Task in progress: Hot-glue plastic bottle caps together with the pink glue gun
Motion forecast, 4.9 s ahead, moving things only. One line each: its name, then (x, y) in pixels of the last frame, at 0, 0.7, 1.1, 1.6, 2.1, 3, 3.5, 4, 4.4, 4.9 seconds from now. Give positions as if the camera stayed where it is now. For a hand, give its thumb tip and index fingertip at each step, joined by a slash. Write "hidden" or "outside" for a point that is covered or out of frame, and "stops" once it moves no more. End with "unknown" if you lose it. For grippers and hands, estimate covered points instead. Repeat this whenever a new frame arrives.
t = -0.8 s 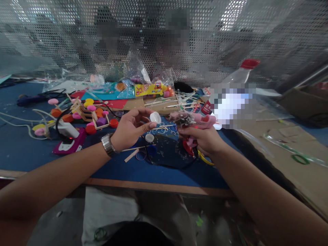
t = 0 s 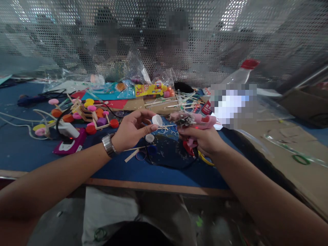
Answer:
pink glue gun: (193, 123) (193, 123) (193, 123) (192, 124) (192, 124) (174, 124) (166, 124) (184, 114) (181, 118) (181, 118)
white bottle cap: (157, 121) (158, 122) (159, 123) (159, 124) (159, 123) (128, 94) (121, 90) (149, 114) (157, 122) (160, 129)
white bottle cap: (150, 138) (150, 138) (150, 138) (150, 138) (150, 138) (150, 138) (151, 133) (167, 121) (165, 124) (164, 125)
left hand: (160, 128)/(155, 118) (160, 129)/(155, 119) (160, 130)/(156, 120) (160, 130)/(156, 120) (160, 129)/(156, 119) (131, 94)/(126, 94) (125, 90)/(121, 89) (152, 116)/(147, 110) (158, 128)/(154, 119) (160, 138)/(159, 125)
right hand: (176, 131)/(180, 128) (175, 131)/(176, 128) (175, 131)/(177, 129) (175, 132)/(172, 124) (174, 132)/(176, 130) unknown

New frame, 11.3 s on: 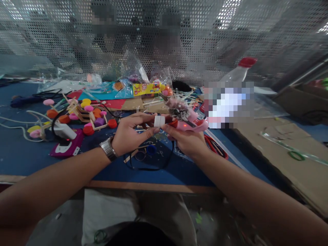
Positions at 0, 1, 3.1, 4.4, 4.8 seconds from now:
pink glue gun: (187, 117) (186, 117) (181, 118) (179, 119) (178, 120)
left hand: (159, 130)/(159, 119) (160, 131)/(159, 119) (159, 132)/(159, 118) (163, 127)/(156, 128) (163, 127)/(157, 130)
right hand: (161, 124)/(160, 122) (162, 125)/(162, 124) (156, 129)/(160, 115) (155, 130)/(156, 114) unknown

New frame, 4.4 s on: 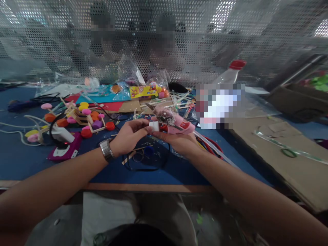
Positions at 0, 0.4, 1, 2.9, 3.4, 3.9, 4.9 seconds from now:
white bottle cap: (152, 126) (152, 127) (150, 127) (159, 121) (158, 129) (157, 131) (155, 136)
white bottle cap: (156, 126) (157, 127) (155, 128) (162, 121) (161, 127) (159, 129) (155, 133)
blue bottle cap: (149, 152) (149, 152) (149, 152) (149, 152) (148, 138) (155, 127) (162, 124)
left hand: (159, 129)/(153, 129) (159, 128)/(153, 131) (159, 131)/(156, 127) (157, 143)/(149, 134) (152, 143)/(152, 135) (157, 133)/(141, 133) (145, 136)/(147, 134)

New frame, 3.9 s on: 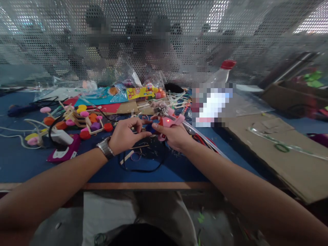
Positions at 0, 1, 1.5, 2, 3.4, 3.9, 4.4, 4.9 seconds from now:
white bottle cap: (155, 129) (150, 133) stops
blue bottle cap: (150, 127) (157, 124) (156, 123) hidden (151, 131) stops
blue bottle cap: hidden hidden (139, 126) (140, 130) (139, 124) (136, 121) (139, 117) (143, 117)
left hand: (153, 133)/(138, 133) (142, 136)/(144, 134) (147, 129)/(142, 126) (148, 134)/(146, 132) (146, 127)/(144, 127) (139, 114)/(143, 120) (142, 120)/(140, 113) (145, 123)/(141, 113)
right hand: (150, 125)/(153, 119) (153, 121)/(159, 114) (150, 124)/(154, 119) unknown

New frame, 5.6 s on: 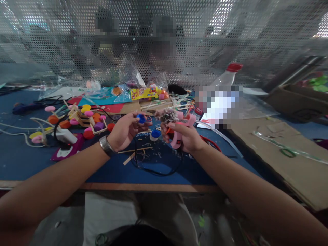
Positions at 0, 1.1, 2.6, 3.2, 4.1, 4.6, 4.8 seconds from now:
pink glue gun: (176, 124) (175, 123) (177, 123) (175, 123) (176, 122) (184, 114) (183, 114)
blue bottle cap: (141, 119) (130, 122) (128, 121) (128, 121) (129, 121) (130, 123) (131, 123)
left hand: (142, 119)/(144, 115) (150, 120)/(142, 121) (145, 120)/(145, 117) (146, 120)/(143, 120) (146, 119)/(143, 120) (143, 123)/(142, 125) (142, 125)/(143, 122)
right hand: (167, 124)/(167, 128) (164, 124)/(165, 129) (166, 121)/(167, 128) (164, 123)/(166, 129) (165, 121)/(167, 129) (175, 109)/(176, 116) (175, 110)/(175, 115)

